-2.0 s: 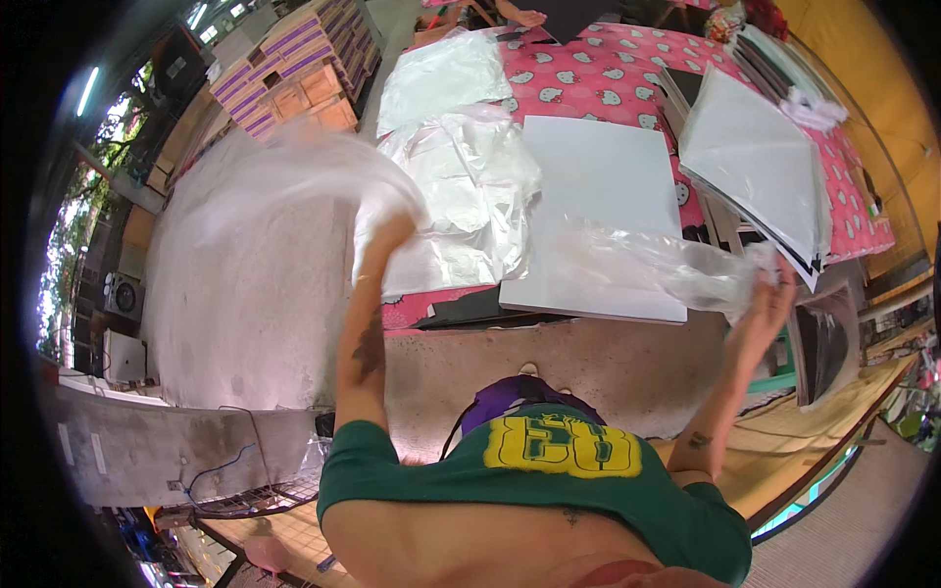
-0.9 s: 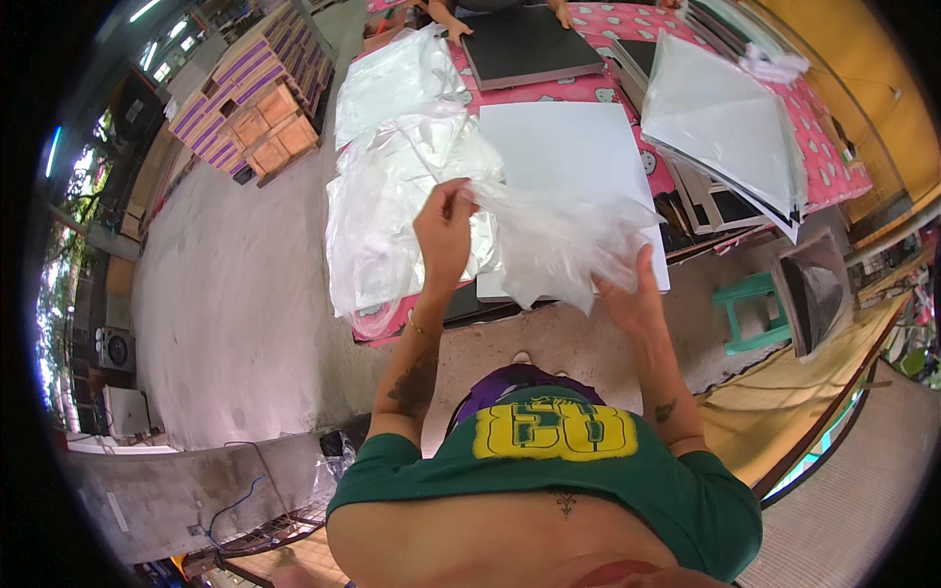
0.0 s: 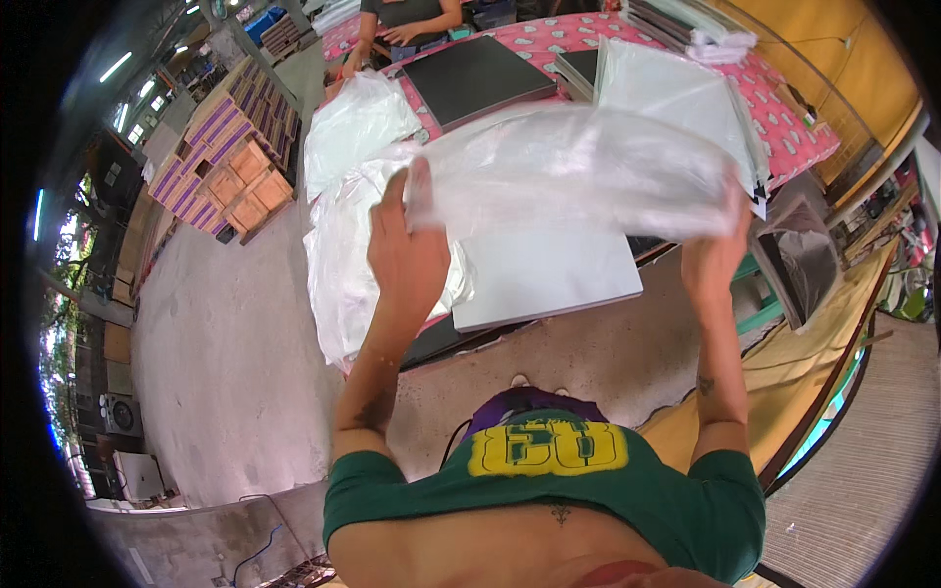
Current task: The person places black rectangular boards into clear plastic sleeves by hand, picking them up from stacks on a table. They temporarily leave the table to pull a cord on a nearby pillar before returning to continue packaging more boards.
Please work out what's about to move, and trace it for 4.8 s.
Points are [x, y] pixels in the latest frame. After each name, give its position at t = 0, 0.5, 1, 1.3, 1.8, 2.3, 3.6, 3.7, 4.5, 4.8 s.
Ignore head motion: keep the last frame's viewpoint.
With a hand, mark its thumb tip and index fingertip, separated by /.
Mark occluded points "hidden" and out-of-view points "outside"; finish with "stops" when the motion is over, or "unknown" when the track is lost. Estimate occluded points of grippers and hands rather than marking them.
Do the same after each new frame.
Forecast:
clear plastic sleeve: [573, 171] [598, 306] [504, 318] [550, 329] [541, 359] [546, 343] [534, 76] [536, 86] [643, 93] [667, 114]
black and white board: [541, 247] [541, 247] [541, 247] [541, 247] [541, 247] [541, 247] [534, 65] [535, 78] [645, 99] [669, 119]
left hand: [437, 223]/[431, 207] [419, 317]/[410, 309] [404, 294]/[418, 289] [426, 313]/[439, 309] [421, 356]/[437, 347] [439, 357]/[439, 353] [391, 147]/[400, 138] [402, 145]/[413, 138] [553, 139]/[555, 136] [601, 131]/[593, 119]
right hand: [681, 209]/[684, 191] [711, 272]/[684, 250] [674, 331]/[649, 331] [676, 292]/[648, 294] [664, 352]/[647, 349] [658, 319]/[643, 308] [683, 118]/[670, 114] [679, 133]/[669, 131] [735, 166]/[738, 168] [749, 163]/[757, 164]

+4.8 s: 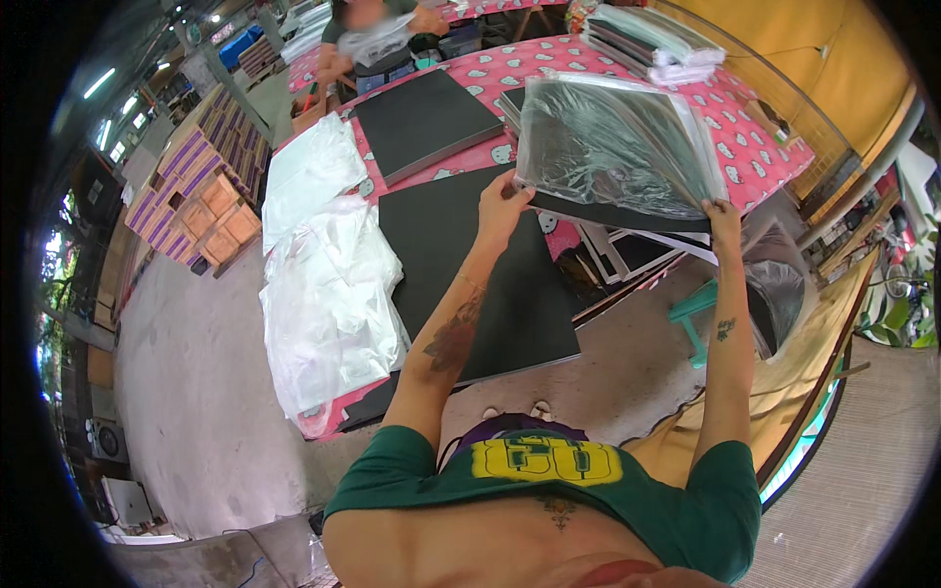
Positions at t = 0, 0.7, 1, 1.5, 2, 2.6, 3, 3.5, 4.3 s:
clear plastic sleeve: [321, 316] [321, 316] [321, 316] [345, 347] [414, 337] [459, 324] [439, 246] [455, 333] [440, 374]
left hand: [527, 188]/[520, 174] [488, 228]/[477, 213] [304, 357]/[278, 353] [255, 327]/[245, 327] [308, 313]/[319, 307] [382, 317]/[387, 310] [327, 311]/[315, 302] [323, 327]/[339, 295] [272, 321]/[333, 305]
right hand: [701, 200]/[711, 198] [581, 224]/[575, 194] [565, 215]/[563, 184] [370, 326]/[377, 331] [399, 296]/[390, 261] [506, 265]/[509, 248] [534, 313]/[563, 306] [599, 294]/[598, 278] [615, 376]/[599, 347]

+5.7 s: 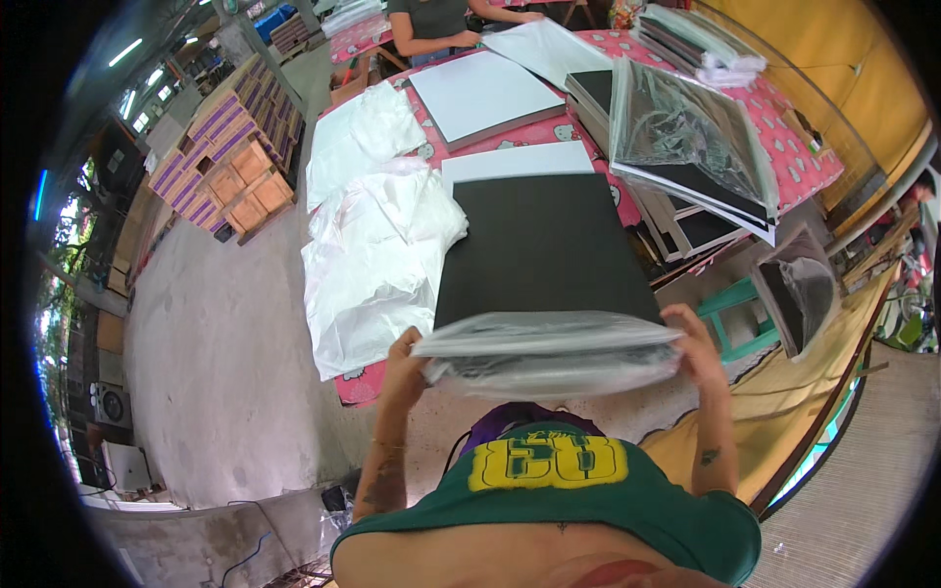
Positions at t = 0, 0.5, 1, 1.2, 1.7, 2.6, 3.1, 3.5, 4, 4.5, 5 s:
clear plastic sleeve: [547, 353] [549, 121] [543, 120] [544, 132] [706, 120] [695, 144] stops
black and white board: [541, 257] [550, 115] [543, 115] [544, 132] [706, 126] [693, 150] stops
stack of black and white boards: [518, 163] [518, 163] [518, 163] [518, 163] [518, 163] [518, 163] [518, 163] [518, 163] [545, 249] [564, 271] [563, 270]
pile of plastic sleeves: [379, 268] [379, 268] [379, 268] [379, 268] [379, 268] [407, 245] [357, 270] [365, 238] [382, 224] [375, 260] [380, 246]
left hand: [433, 348]/[432, 323] [382, 155]/[383, 138] [425, 225]/[430, 220] [455, 242]/[451, 237] [610, 151]/[603, 140] [427, 292]/[418, 285] [408, 280]/[404, 285] [419, 229]/[411, 212] [436, 278]/[428, 265] [431, 258]/[425, 263] [428, 201]/[402, 190]
right hand: [675, 339]/[672, 308] [719, 150]/[705, 138] [659, 226]/[648, 224] [643, 252]/[642, 244] [764, 181]/[764, 183] [676, 215]/[684, 198] [430, 321]/[431, 299] [465, 302]/[474, 275] [644, 293]/[641, 314] [668, 317]/[667, 332] [669, 320]/[670, 320]

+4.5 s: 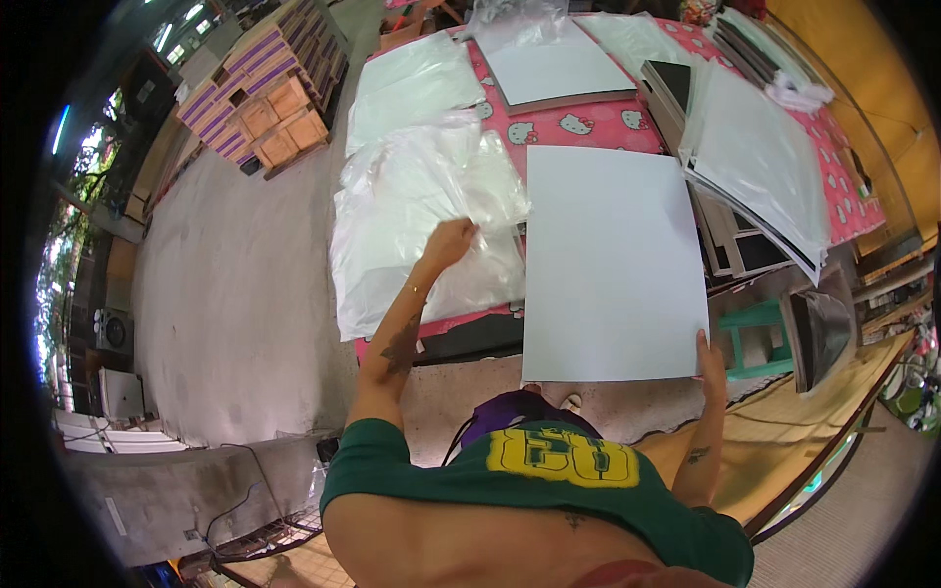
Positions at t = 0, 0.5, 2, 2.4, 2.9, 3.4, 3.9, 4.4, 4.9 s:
stack of black and white boards: [613, 265] [613, 268] [634, 308] stops
clear plastic sleeve: hidden hidden [597, 311] [606, 369] [655, 289] [690, 233] [598, 386] [628, 415] [588, 399]
pile of plastic sleeves: [426, 228] [429, 221] [436, 254] stops
left hand: [477, 226]/[468, 230] [478, 164]/[451, 147] [550, 275]/[544, 284] [500, 289]/[492, 254] [539, 271]/[558, 253] [481, 324]/[468, 295] [515, 368]/[527, 371] [520, 407]/[540, 390] [479, 363]/[489, 352]
right hand: [704, 332]/[698, 345] [705, 336]/[704, 334] [659, 334]/[653, 315] [726, 394]/[724, 365] [737, 341]/[749, 324] [721, 394]/[745, 373] [713, 442]/[701, 429] [725, 420]/[714, 421] [686, 413]/[682, 396]

